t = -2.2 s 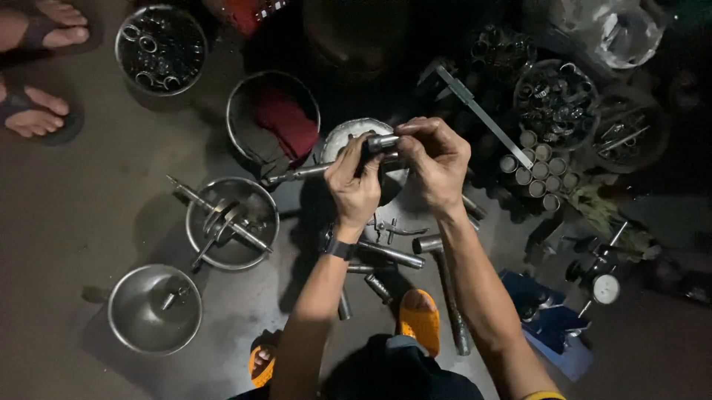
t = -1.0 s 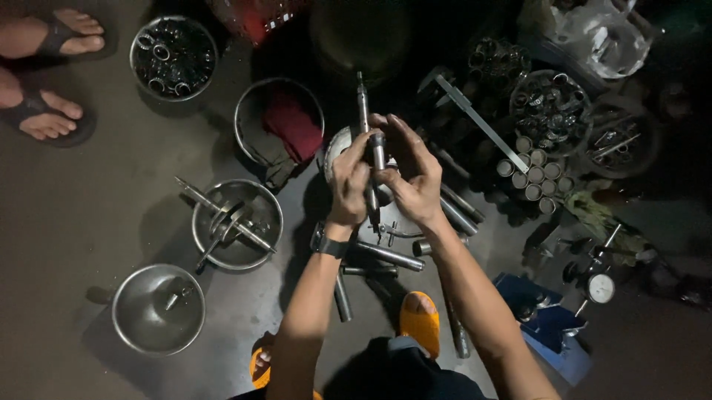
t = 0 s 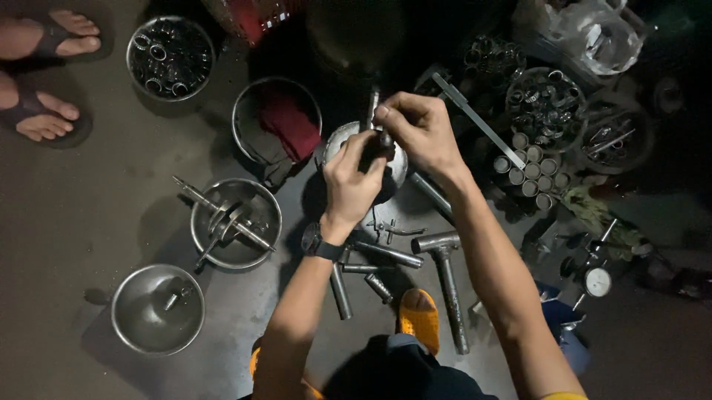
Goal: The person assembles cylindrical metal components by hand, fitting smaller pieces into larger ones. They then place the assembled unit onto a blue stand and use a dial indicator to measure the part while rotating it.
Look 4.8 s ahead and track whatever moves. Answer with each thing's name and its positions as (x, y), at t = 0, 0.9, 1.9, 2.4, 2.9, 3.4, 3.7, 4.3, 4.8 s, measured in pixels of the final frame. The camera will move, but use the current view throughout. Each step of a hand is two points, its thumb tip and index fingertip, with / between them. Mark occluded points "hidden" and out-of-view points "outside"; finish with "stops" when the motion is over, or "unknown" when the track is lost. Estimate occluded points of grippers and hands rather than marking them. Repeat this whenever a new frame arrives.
steel crankshaft with connecting rod: (373, 150) (368, 157) (370, 160) (378, 159) (374, 161) (373, 164) (370, 164) stops
short steel piston pin: (385, 133) (392, 137) (399, 130) stops
metal snap-ring pliers: (395, 230) (395, 230) (395, 230) (393, 229) (443, 256) (446, 153) (435, 144) (427, 141) (431, 139)
left hand: (380, 152)/(377, 135) (381, 140)/(374, 132) stops
right hand: (377, 109)/(375, 117) (390, 146)/(397, 132) (389, 142)/(403, 111) (406, 244)/(399, 230) (432, 259)/(446, 259) (451, 178)/(443, 155) (437, 161)/(446, 169) (438, 169)/(453, 174) (434, 168)/(451, 167)

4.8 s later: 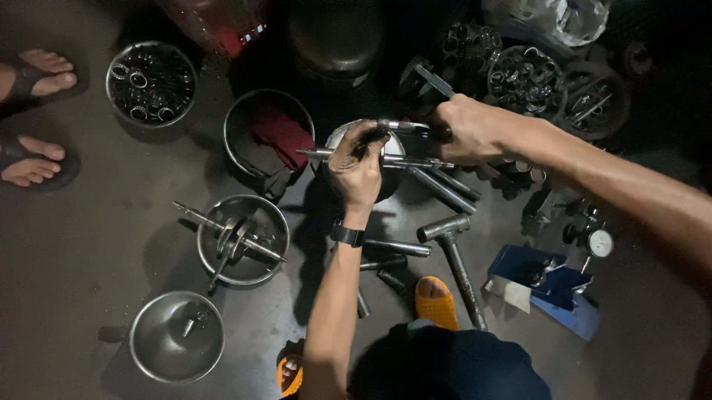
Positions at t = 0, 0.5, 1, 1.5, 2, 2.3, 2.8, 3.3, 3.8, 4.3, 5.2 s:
short steel piston pin: (396, 126) (398, 123) (394, 125) (393, 126) (394, 124) (395, 124) (394, 124) (394, 125) (391, 135) (387, 143) (364, 140)
metal snap-ring pliers: (432, 129) (437, 230) (400, 212) stops
left hand: (385, 134)/(376, 127) (388, 132)/(378, 129) (387, 133)/(376, 131) (384, 134)/(376, 134) (386, 132)/(377, 131) (386, 133)/(378, 132) (385, 132)/(376, 131) (382, 135)/(371, 124) (375, 135)/(381, 120) (409, 165)/(379, 132) (371, 153)/(381, 162)
right hand: (436, 156)/(452, 153) (446, 250)/(450, 232) (416, 207)/(417, 202) (407, 129)/(408, 117) (407, 128)/(406, 117) (407, 129)/(406, 118) (407, 129)/(407, 118) (407, 131)/(408, 118) (385, 153)/(383, 98) (390, 167)/(371, 128) (400, 233)/(397, 220)

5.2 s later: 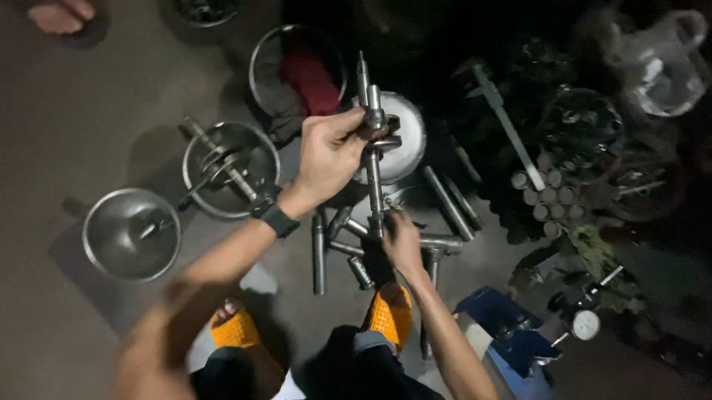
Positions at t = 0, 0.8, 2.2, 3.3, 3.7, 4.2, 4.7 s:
steel crankshaft with connecting rod: (373, 144) (194, 275) (180, 283) (168, 309) (184, 303) (185, 305) (176, 302)
short steel piston pin: (375, 106) (202, 280) (194, 276) (202, 287) (193, 289) (191, 291) (197, 285)
small steel hammer: (358, 229) (233, 239) (274, 262) (368, 236) stops
left hand: (377, 125)/(383, 138) (206, 289)/(206, 282) (184, 275)/(192, 276) (182, 300)/(192, 292) (188, 305)/(202, 295) (190, 286)/(194, 273) (180, 287)/(180, 274)
right hand: (383, 229)/(386, 215) (255, 248)/(272, 263) (229, 300)/(245, 288) (200, 318)/(190, 252) (172, 328)/(170, 282) (195, 311)/(199, 287) (203, 298)/(205, 301)

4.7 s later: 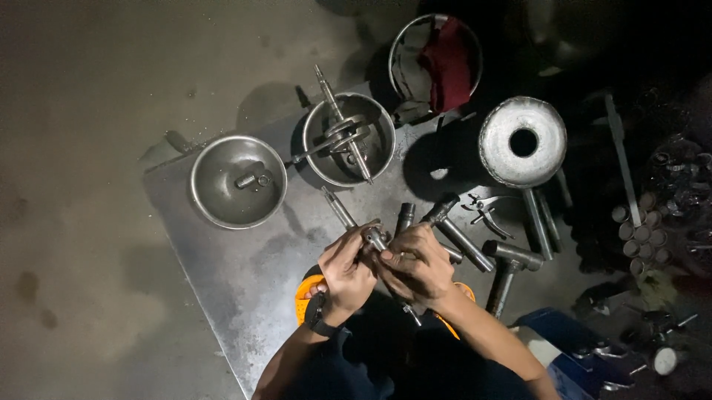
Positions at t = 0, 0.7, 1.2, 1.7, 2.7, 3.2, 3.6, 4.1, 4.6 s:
steel crankshaft with connecting rod: (372, 253) (386, 257) (511, 212) (651, 133) (573, 137) (576, 137) (579, 136) (580, 136) (575, 141)
short steel piston pin: (378, 242) (394, 253) (568, 194) (648, 112) (625, 114) (630, 113) (626, 115) (621, 115) (615, 111)
left hand: (380, 240)/(377, 229) (399, 245)/(395, 243) (530, 215)/(536, 200) (645, 116)/(676, 110) (588, 127)/(587, 111) (591, 124)/(587, 114) (596, 123)/(592, 112) (595, 125)/(593, 109) (603, 121)/(609, 116)
right hand: (382, 256)/(385, 259) (395, 273)/(385, 226) (534, 219)/(605, 165) (656, 125)/(671, 95) (628, 121)/(639, 106) (635, 118)/(643, 105) (626, 120)/(636, 103) (625, 123)/(636, 104) (628, 128)/(632, 124)

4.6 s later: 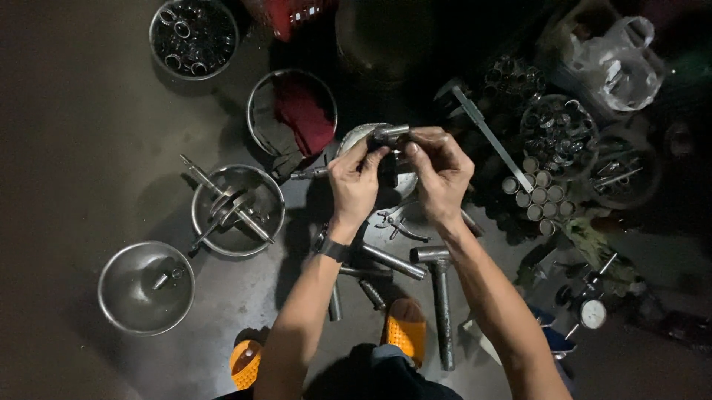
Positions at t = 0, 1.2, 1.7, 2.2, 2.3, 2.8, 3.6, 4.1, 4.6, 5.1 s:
steel crankshaft with connecting rod: (376, 167) (382, 146) (384, 153) (385, 160) (388, 159) stops
short steel piston pin: (393, 132) (398, 131) (400, 136) (415, 142) (418, 139) (418, 130) stops
left hand: (390, 142)/(392, 137) (396, 157)/(400, 148) (394, 155)/(394, 140) (405, 143)/(398, 137) (407, 139)/(402, 135) (404, 134)/(404, 130) (405, 133)/(398, 119) (408, 135)/(401, 122) (405, 136)/(403, 124) (404, 139)/(404, 128)
right hand: (409, 143)/(412, 138) (396, 148)/(411, 111) (392, 119)/(389, 118) (417, 147)/(423, 132) (415, 145)/(422, 132) (420, 137)/(423, 124) (422, 134)/(427, 118) (427, 136)/(432, 121) (432, 134)/(434, 123) (424, 139)/(428, 128)

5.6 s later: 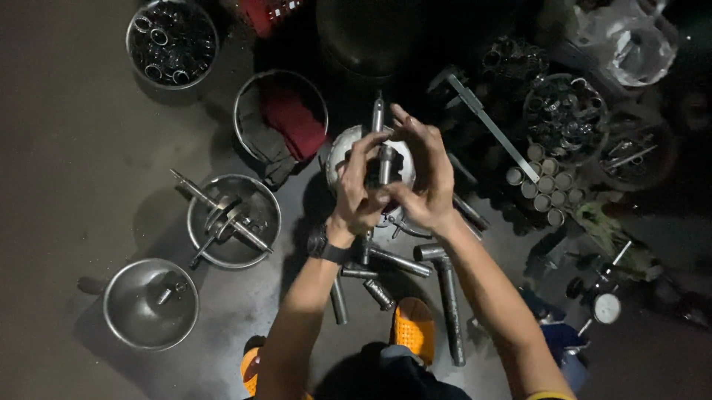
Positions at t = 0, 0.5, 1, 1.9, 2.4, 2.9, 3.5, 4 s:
steel crankshaft with connecting rod: (372, 178) (376, 173) (332, 233) (252, 311) (246, 322) (236, 336) (245, 349) (265, 351)
short steel piston pin: (385, 167) (392, 156) (337, 218) (274, 302) (261, 308) (250, 324) (268, 336) (232, 372)
small steel hammer: (394, 260) (394, 260) (376, 257) (346, 319) (355, 294) (352, 267) stops
left hand: (391, 190)/(390, 138) (388, 185)/(387, 142) (323, 223)/(330, 231) (266, 305)/(269, 305) (253, 309)/(261, 307) (248, 321)/(254, 326) (265, 358)/(268, 340) (265, 344)/(273, 347)
right hand: (385, 190)/(404, 121) (407, 184)/(412, 130) (381, 261)/(379, 244) (366, 361)/(363, 354) (367, 313)/(365, 285) (303, 309)/(301, 258) (261, 375)/(249, 304) outside/(208, 360)

